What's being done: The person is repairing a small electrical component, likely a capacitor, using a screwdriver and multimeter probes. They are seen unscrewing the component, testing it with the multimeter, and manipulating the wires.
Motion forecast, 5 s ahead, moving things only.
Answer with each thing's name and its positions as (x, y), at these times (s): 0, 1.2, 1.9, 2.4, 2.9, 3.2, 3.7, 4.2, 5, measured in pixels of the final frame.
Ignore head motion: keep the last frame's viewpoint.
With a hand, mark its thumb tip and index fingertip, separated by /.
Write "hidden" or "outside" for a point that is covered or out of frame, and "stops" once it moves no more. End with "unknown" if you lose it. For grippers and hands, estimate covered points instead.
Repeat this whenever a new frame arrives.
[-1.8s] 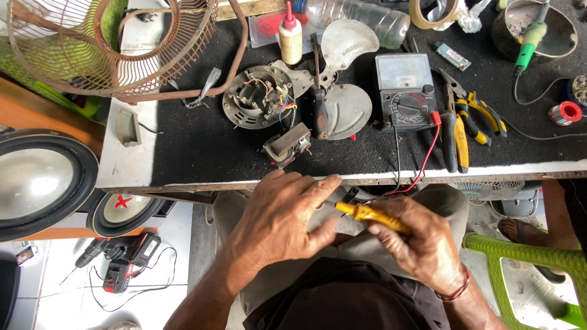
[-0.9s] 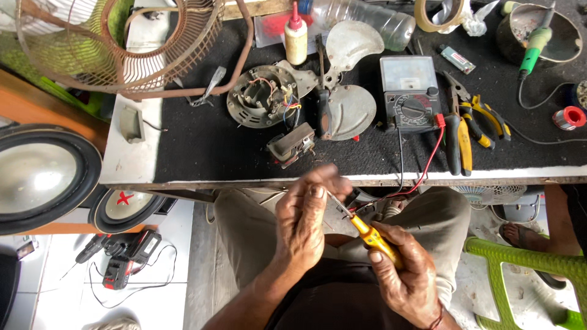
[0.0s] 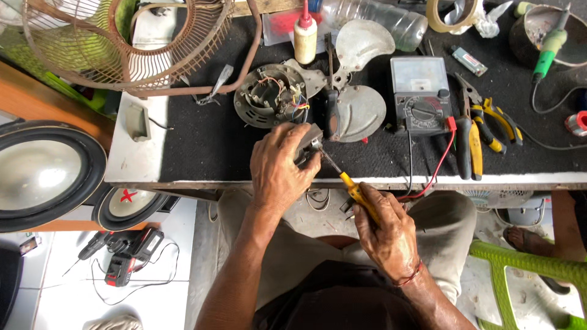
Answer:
yellow-handled screwdriver: (354, 191) (352, 183) (342, 168) (350, 178) (335, 157) (339, 164) (360, 176) (356, 193) (343, 171)
small square fan motor: (307, 145) (306, 138) (306, 138) (306, 136) (307, 135) (307, 132) (308, 130) (297, 140) (302, 143)
left hand: (317, 155)/(308, 127) (317, 149)/(310, 122) (316, 148)/(308, 122) (315, 146)/(308, 121) (317, 147)/(309, 120) (317, 144)/(310, 117) (317, 144)/(306, 120) (300, 154)/(277, 125) (315, 149)/(300, 117)
right hand: (357, 207)/(363, 184) (349, 197)/(356, 185) (347, 186)/(343, 165) (358, 179)/(344, 167) (354, 185)/(338, 161) (345, 174)/(331, 155) (364, 191)/(359, 168) (356, 212)/(356, 191) (347, 192)/(346, 162)

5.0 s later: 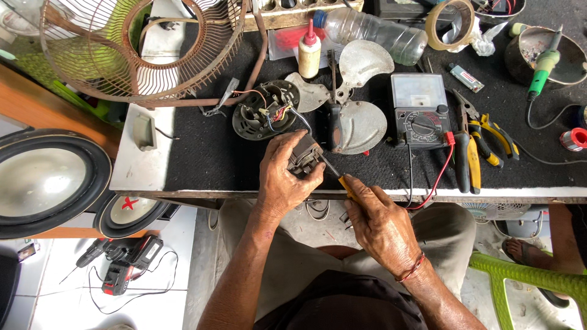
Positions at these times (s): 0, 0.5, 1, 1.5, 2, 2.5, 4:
yellow-handled screwdriver: (345, 183) (335, 176) (330, 168) (324, 163) (323, 167) (313, 155) (356, 180)
right hand: (349, 204)/(348, 175) (349, 203)/(349, 176) (352, 198)/(348, 173) (349, 199)/(348, 173) (355, 193)/(344, 184) (367, 193)/(336, 175) (373, 195)/(367, 176)

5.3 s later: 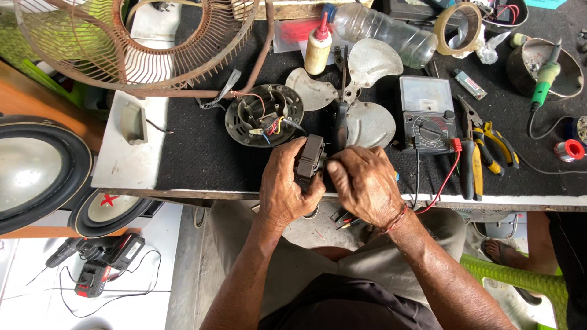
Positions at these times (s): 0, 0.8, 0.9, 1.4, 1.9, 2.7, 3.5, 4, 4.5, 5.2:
small square fan motor: (311, 157) (313, 156) (313, 155) (313, 156) (312, 155) (298, 158) (300, 157) (295, 161) (289, 171) (290, 184)
yellow and black long-nose pliers: (487, 139) (487, 139) (487, 139) (487, 139) (487, 139) (487, 139) (487, 139) (487, 135) (508, 153) (327, 191)
left hand: (317, 176)/(305, 139) (320, 171)/(308, 133) (321, 171)/(308, 133) (321, 171)/(305, 131) (329, 167)/(303, 134) (316, 163)/(287, 136) (310, 162)/(283, 138) (302, 165)/(284, 139) (289, 162)/(285, 149) (273, 165)/(288, 154)
right hand: (331, 165)/(334, 165) (333, 161)/(338, 169) (332, 160)/(337, 165) (332, 167)/(333, 159) (369, 180)/(372, 162) (367, 128)/(371, 119) (488, 160)/(500, 142) (483, 164)/(480, 132) (514, 170)/(507, 144) (346, 225)/(342, 182)

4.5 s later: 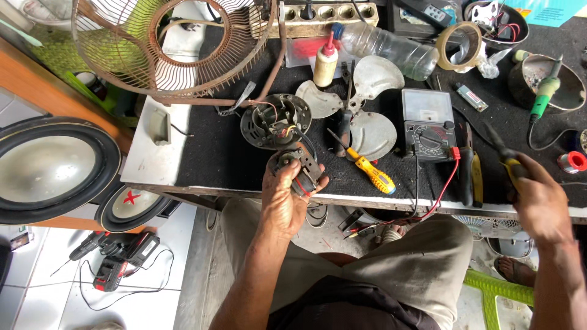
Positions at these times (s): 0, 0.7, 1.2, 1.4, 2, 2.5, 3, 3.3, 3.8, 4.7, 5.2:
small square fan motor: (297, 171) (297, 180) (293, 177) (296, 180) (296, 172) (318, 158) (310, 159) stops
yellow and black long-nose pliers: (510, 161) (330, 187) (326, 184) (328, 182) (348, 186) (499, 159) stops
left hand: (298, 161)/(295, 150) (282, 162)/(297, 154) (292, 175)/(298, 150) (296, 173)/(299, 152) (296, 179)/(298, 159) (325, 169)/(305, 137) (320, 170)/(297, 142) (320, 174)/(292, 143) (323, 175)/(292, 141) (322, 175)/(296, 142) (322, 174)/(298, 139)
right hand: (516, 177)/(509, 153) (347, 218)/(345, 180) (340, 212)/(339, 177) (351, 222)/(342, 186) (364, 219)/(368, 176) (490, 175)/(512, 162) (339, 161)/(333, 159) (329, 158)/(330, 175) (334, 163)/(331, 168) (329, 160)/(334, 170) (325, 167)/(327, 161)

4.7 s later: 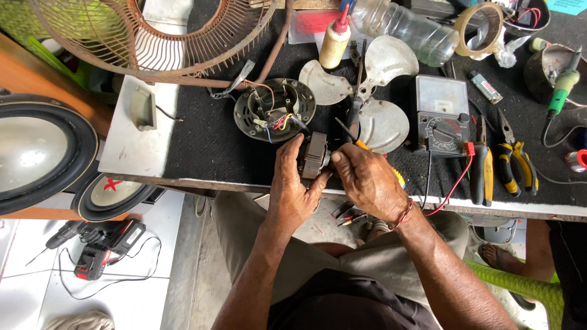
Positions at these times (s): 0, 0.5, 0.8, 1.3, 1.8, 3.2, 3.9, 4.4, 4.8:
oil bottle with red nozzle: (334, 43) (334, 43) (334, 43) (334, 43) (334, 43) (354, 114) (333, 138) (325, 135) (347, 94)
left hand: (327, 170)/(301, 134) (328, 170)/(303, 131) (327, 171)/(303, 135) (327, 169)/(301, 134) (326, 169)/(300, 134) (315, 174)/(307, 155) (323, 176)/(310, 159) (321, 174)/(308, 160) (316, 171)/(307, 156)
right hand: (336, 155)/(340, 165) (331, 162)/(334, 155) (337, 156)/(337, 163) (340, 161)/(337, 167) (334, 162)/(334, 158) (375, 116)/(341, 87) (355, 114)/(325, 121) (347, 112)/(321, 118) (352, 114)/(350, 77)

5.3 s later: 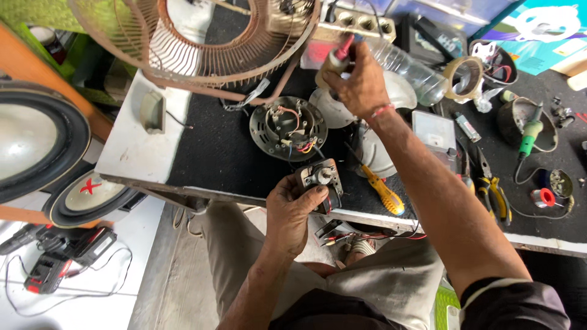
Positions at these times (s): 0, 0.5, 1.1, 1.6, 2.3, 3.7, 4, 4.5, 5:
left hand: (323, 189)/(315, 176) (325, 188)/(315, 177) (336, 181)/(316, 174) (337, 181)/(314, 173) (334, 182)/(312, 173) (334, 183)/(312, 174) (335, 184)/(313, 174) (352, 189)/(319, 163) (336, 183)/(306, 152)
right hand: (323, 75)/(341, 49) (321, 84)/(337, 49) (329, 166)/(344, 177) (337, 174)/(345, 182) (328, 175)/(338, 175) (325, 173)/(339, 175) (328, 173)/(340, 176) (346, 213)/(355, 149) (336, 198)/(342, 149)

